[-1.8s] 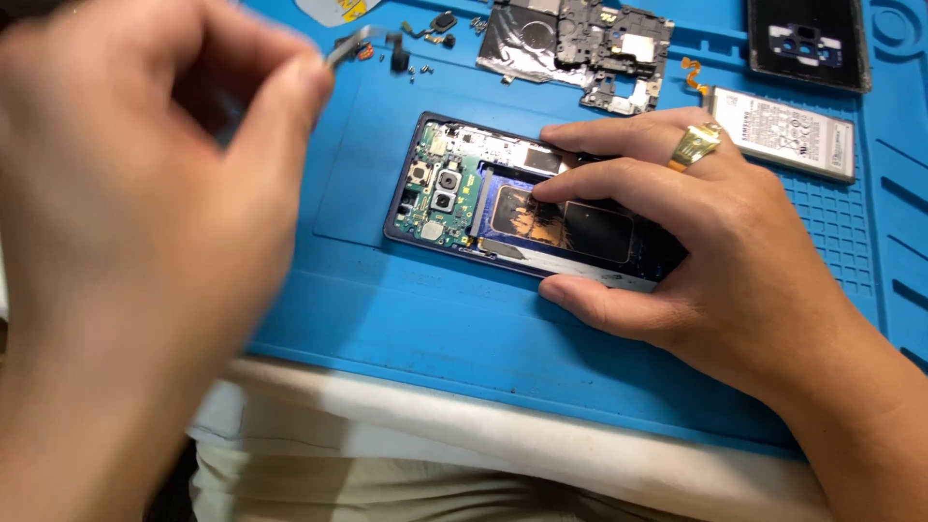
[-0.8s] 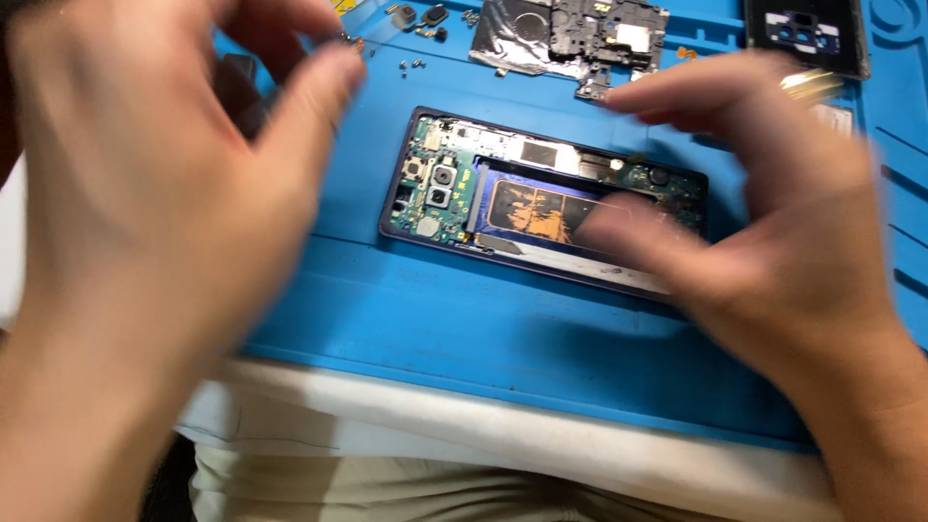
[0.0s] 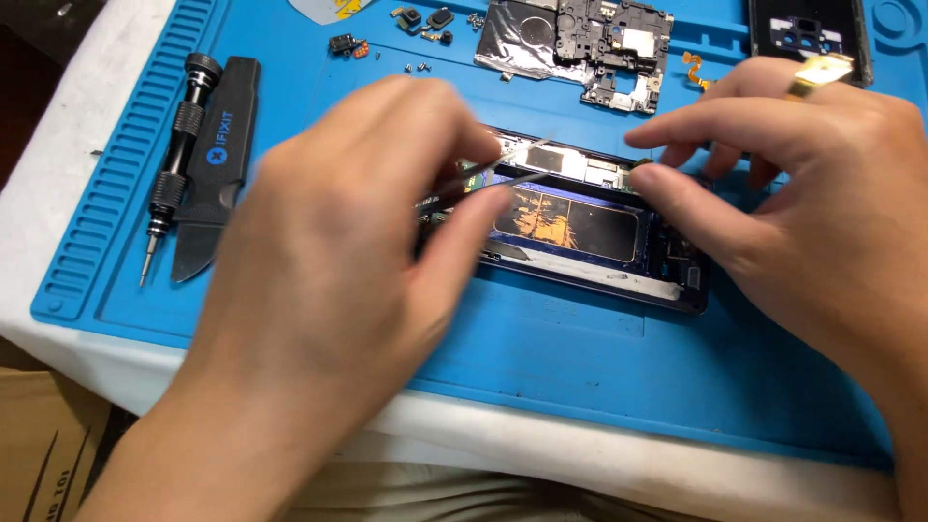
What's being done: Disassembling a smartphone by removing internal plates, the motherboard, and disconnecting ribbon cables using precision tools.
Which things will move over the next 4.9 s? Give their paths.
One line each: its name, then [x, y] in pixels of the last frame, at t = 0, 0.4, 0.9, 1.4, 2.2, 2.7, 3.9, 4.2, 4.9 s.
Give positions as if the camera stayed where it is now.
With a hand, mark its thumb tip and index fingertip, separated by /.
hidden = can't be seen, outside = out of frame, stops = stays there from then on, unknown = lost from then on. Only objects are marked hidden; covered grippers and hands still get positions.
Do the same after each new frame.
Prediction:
curved metal tweezers: [461, 187] [504, 160] [508, 146] [513, 156] [490, 181] [474, 198] [481, 192] [480, 214] [480, 214]
blue smartphone frame: [554, 220] [561, 219] [566, 218] [565, 224] [550, 254] [537, 278] stops
left hand: [495, 191]/[471, 176] [542, 171]/[521, 158] [544, 162]/[527, 147] [537, 180]/[511, 147] [511, 205]/[489, 183] [501, 224]/[480, 208] [502, 212]/[478, 223] [492, 226]/[459, 215] [501, 226]/[461, 219]
right hand: [639, 173]/[634, 143] [611, 188]/[618, 149] [613, 187]/[616, 144] [615, 184]/[617, 144] [594, 218]/[586, 171] [579, 236]/[577, 187] stops

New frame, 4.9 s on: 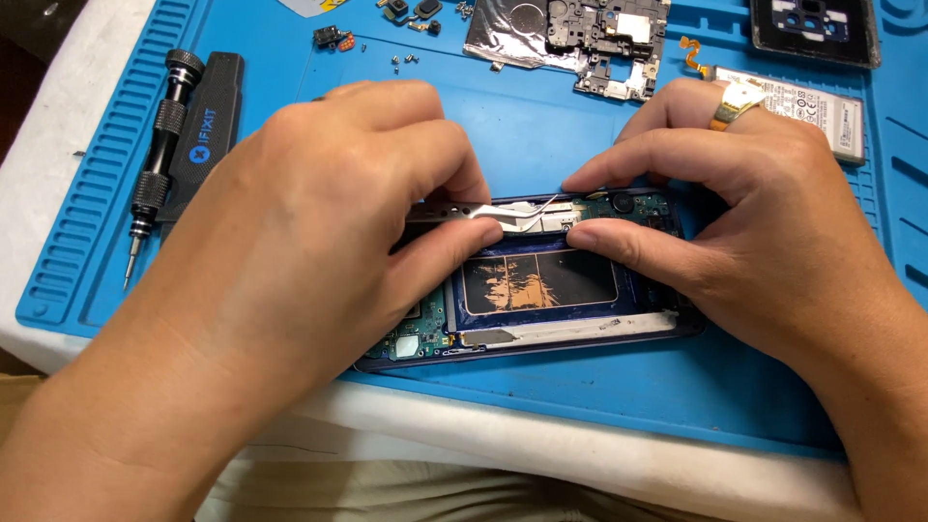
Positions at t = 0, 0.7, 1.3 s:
blue smartphone frame: [525, 278] [522, 269] [513, 213]
green motherboard with cameras: [432, 297] [432, 297] [428, 159]
right hand: [571, 232]/[574, 182] [557, 175]/[581, 197] [577, 142]/[609, 151]

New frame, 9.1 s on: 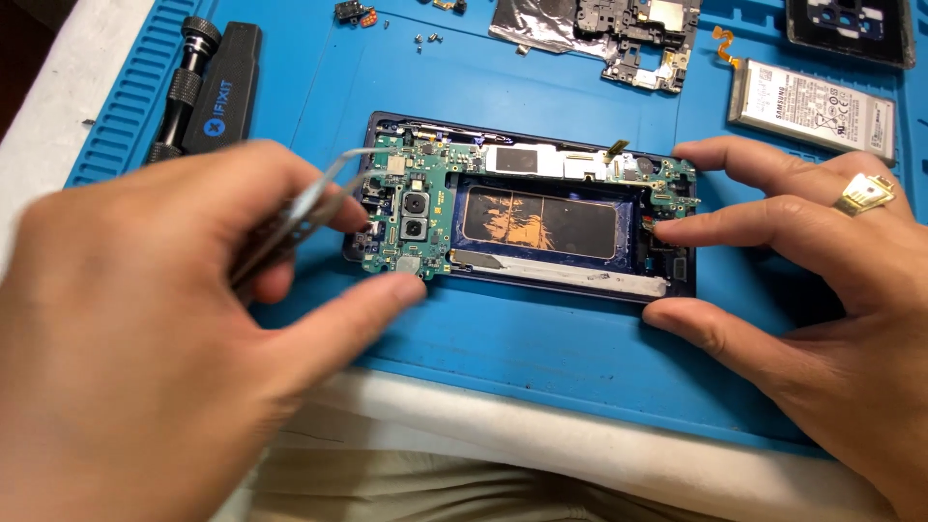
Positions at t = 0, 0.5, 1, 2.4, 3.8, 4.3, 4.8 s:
curved metal tweezers: hidden hidden [322, 246] [301, 278] [466, 23] [267, 77] [301, 103]
blue smartphone frame: [525, 212] [532, 214] [530, 233] stops
green motherboard with cameras: hidden hidden [448, 166] [492, 152] [822, 138] [829, 117] [835, 102]
right hand: [650, 305]/[669, 226] [654, 304]/[668, 233] [644, 264]/[687, 189] [597, 155]/[642, 113] [811, 161]/[740, 115] unknown

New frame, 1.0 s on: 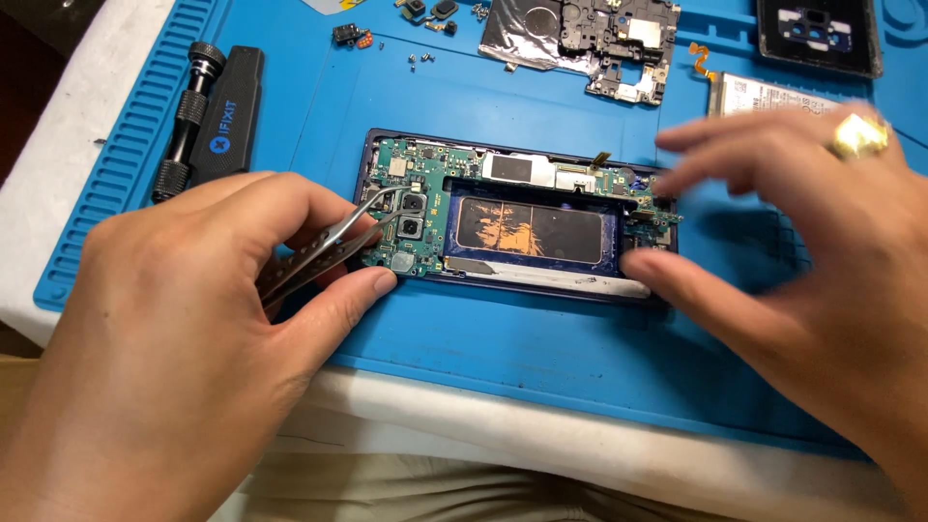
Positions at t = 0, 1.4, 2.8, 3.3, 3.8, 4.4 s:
curved metal tweezers: [322, 246] [303, 273] [446, 38] [272, 89] [301, 112] [337, 196]
green motherboard with cameras: [438, 168] [469, 148] [766, 133] [778, 116] [787, 102] [787, 102]
left hand: [381, 282]/[344, 249] [392, 276]/[377, 258] [571, 15]/[577, 3] [323, 171]/[344, 147] [247, 179]/[255, 168] [308, 227]/[292, 221]
right hand: [625, 258]/[661, 186] [575, 156]/[612, 116] [777, 158]/[714, 118] unknown

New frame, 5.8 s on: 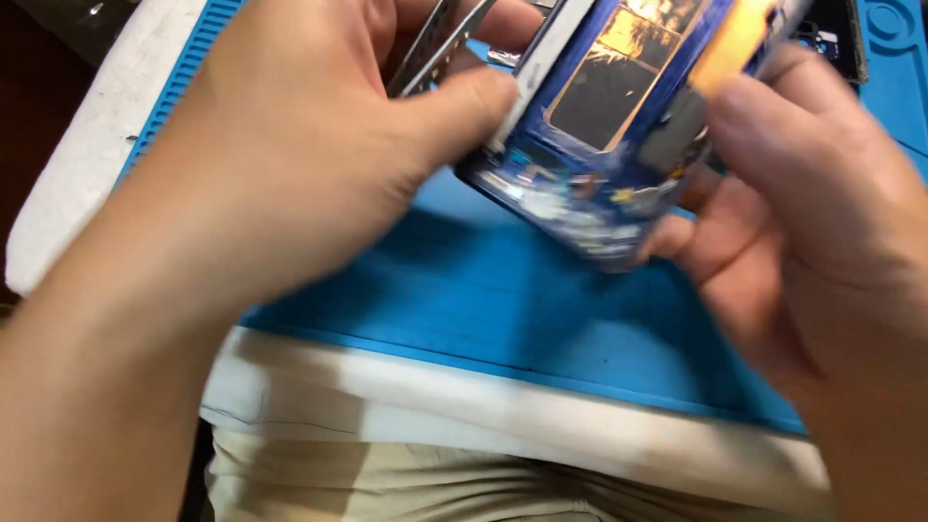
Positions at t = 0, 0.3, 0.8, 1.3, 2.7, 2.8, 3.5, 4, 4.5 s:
curved metal tweezers: [438, 43] [466, 69] [484, 114] stops
blue smartphone frame: [638, 58] [643, 178] [631, 255] [594, 247] [578, 227] stops
black precision screwdriver: [208, 144] [208, 144] [208, 144] [208, 144] [402, 61] [423, 59] [433, 53] [425, 57] [420, 54]
left hand: [503, 88]/[528, 33] [475, 113]/[543, 120] [471, 126]/[505, 76] [187, 59]/[186, 29] [313, 66]/[328, 120] [309, 72]/[325, 127] [306, 78]/[321, 133] [319, 83]/[326, 140] [338, 92]/[341, 147]
right hand: [716, 101]/[668, 53] [781, 157]/[773, 97] [682, 375]/[713, 175] [652, 332]/[690, 172] [644, 319]/[699, 197] [644, 316]/[702, 204] [654, 309]/[702, 205] [661, 306]/[701, 215] [661, 304]/[699, 213]

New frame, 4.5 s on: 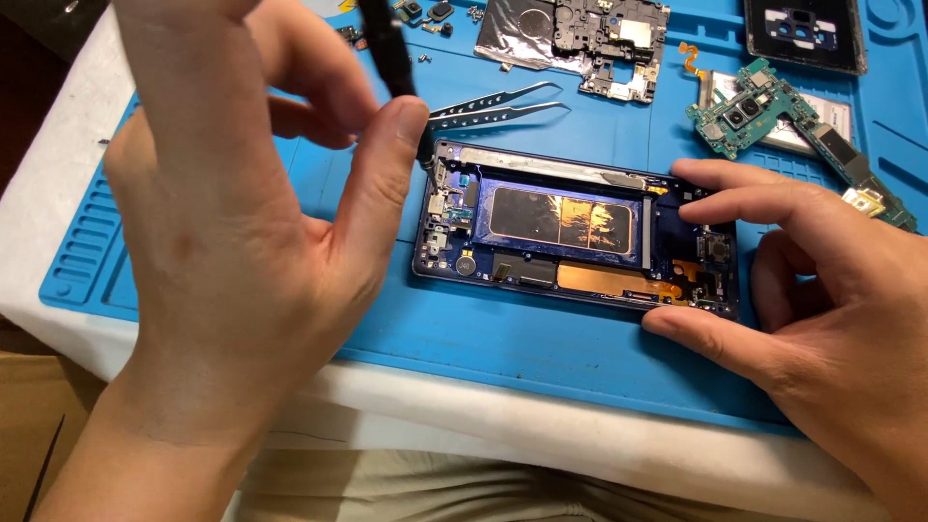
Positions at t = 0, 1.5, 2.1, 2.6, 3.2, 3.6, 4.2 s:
black precision screwdriver: [392, 58] [335, 67] [339, 87] [384, 86] [359, 83] [366, 80] [349, 86]
left hand: [314, 96]/[320, 153] [321, 196]/[361, 207] [332, 204]/[372, 214] [291, 188]/[331, 202] [279, 213]/[321, 229] [272, 208]/[315, 224] [282, 198]/[324, 219]

